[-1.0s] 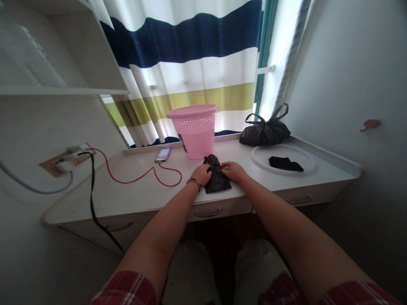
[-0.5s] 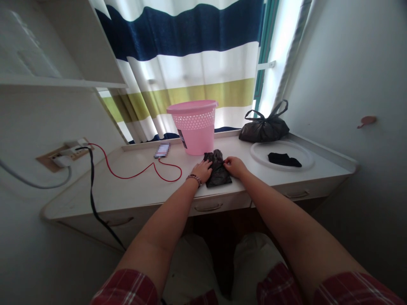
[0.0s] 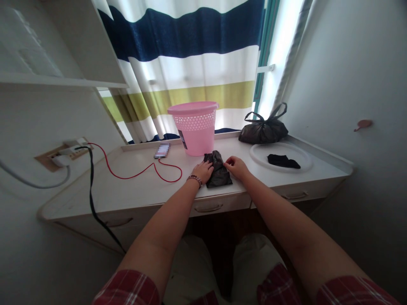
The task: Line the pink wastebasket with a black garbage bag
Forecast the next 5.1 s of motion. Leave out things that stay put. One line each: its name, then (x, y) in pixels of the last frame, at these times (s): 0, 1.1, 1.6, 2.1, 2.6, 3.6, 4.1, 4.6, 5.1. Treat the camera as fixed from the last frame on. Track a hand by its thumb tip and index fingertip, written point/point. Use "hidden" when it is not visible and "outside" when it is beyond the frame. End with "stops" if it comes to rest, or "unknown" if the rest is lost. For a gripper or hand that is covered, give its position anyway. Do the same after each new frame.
right hand: (225, 165)/(226, 165) (216, 177)/(216, 168) (218, 193)/(216, 179) (211, 175)/(211, 166) (213, 182)/(213, 170) (214, 182)/(212, 171) (215, 185)/(213, 180) (217, 187)/(214, 183) (219, 196)/(217, 192)

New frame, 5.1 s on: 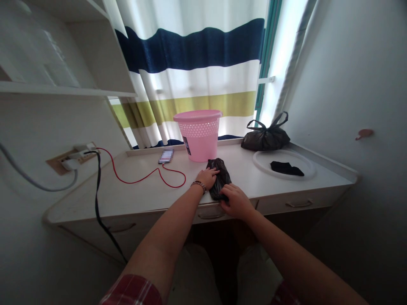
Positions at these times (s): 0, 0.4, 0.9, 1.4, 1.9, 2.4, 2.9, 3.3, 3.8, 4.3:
flat black garbage bag: (219, 180) (222, 177) (214, 179) (216, 182) (210, 182) (209, 182) (208, 183) (210, 183) (205, 185) (202, 184)
left hand: (216, 176)/(220, 171) (218, 175)/(216, 170) (212, 186)/(204, 182) (219, 184)/(212, 174) (203, 182)/(195, 172) (198, 182)/(192, 172) (199, 182)/(193, 174) (211, 176)/(211, 167) (222, 189)/(216, 176) (229, 177)/(225, 170)
right hand: (224, 202)/(222, 198) (241, 191)/(234, 186) (248, 184)/(240, 180) (242, 183)/(243, 180) (238, 183)/(240, 182) (236, 180)/(237, 179) stops

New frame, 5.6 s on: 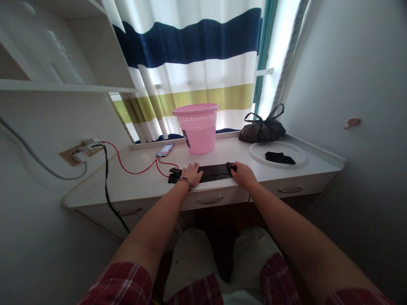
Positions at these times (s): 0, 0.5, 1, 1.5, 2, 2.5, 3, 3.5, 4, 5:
left hand: (203, 172)/(199, 164) (202, 172)/(198, 165) (202, 172)/(199, 165) (202, 172)/(199, 165) (202, 172)/(199, 164) (203, 172)/(199, 164) (203, 172)/(199, 165) (203, 172)/(200, 164) (207, 174)/(201, 164) (224, 172)/(218, 163)
right hand: (231, 169)/(232, 167) (235, 166)/(234, 164) (244, 164)/(240, 159) (241, 168)/(239, 159) (236, 173)/(232, 166) (222, 165)/(229, 159) (226, 170)/(231, 159) (226, 170)/(230, 160) (230, 168)/(231, 161) unknown

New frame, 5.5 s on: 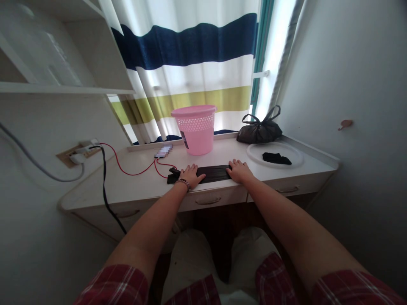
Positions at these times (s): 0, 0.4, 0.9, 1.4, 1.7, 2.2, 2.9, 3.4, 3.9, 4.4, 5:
right hand: (227, 169)/(229, 162) (229, 168)/(229, 163) (229, 167)/(233, 163) (234, 164)/(234, 167) (233, 164)/(234, 167) (230, 167)/(232, 165) (232, 167)/(233, 165) (231, 167)/(233, 165) (231, 167)/(232, 164) (229, 168)/(232, 164) (225, 171)/(232, 161)

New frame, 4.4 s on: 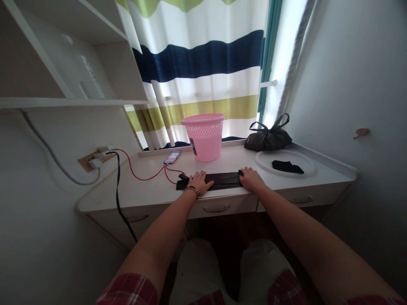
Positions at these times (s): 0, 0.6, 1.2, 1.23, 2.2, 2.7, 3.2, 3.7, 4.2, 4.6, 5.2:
flat black garbage bag: (215, 180) (211, 180) (214, 180) (216, 180) (224, 180) stops
left hand: (214, 182)/(207, 173) (235, 173)/(233, 167) (230, 181)/(225, 172) (228, 182)/(222, 172) (213, 183)/(208, 173) stops
right hand: (239, 176)/(242, 172) (235, 179)/(241, 169) (241, 176)/(245, 168) (242, 176)/(245, 168) (269, 168)/(265, 164) (267, 166)/(265, 159) (220, 182)/(224, 172) (244, 179)/(248, 170) (249, 179)/(255, 169) (251, 178)/(258, 169) (252, 178)/(259, 169)

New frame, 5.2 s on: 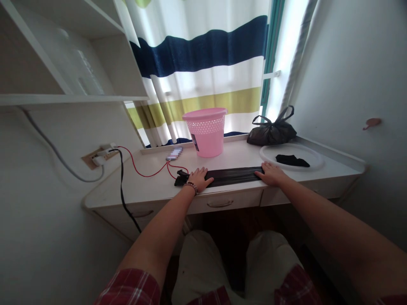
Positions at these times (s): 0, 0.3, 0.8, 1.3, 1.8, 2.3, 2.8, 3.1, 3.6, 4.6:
flat black garbage bag: (225, 176) (225, 176) (237, 172) (231, 173) (224, 172) (228, 176) (239, 184) (238, 185) (229, 184) (229, 188)
right hand: (256, 172)/(263, 164) (259, 174)/(264, 165) (276, 182)/(279, 181) (255, 177)/(255, 173) (234, 179)/(235, 178) (234, 174)/(235, 175) (249, 171)/(251, 174) (250, 171)/(252, 171) (231, 182)/(233, 171) (217, 169)/(212, 162)

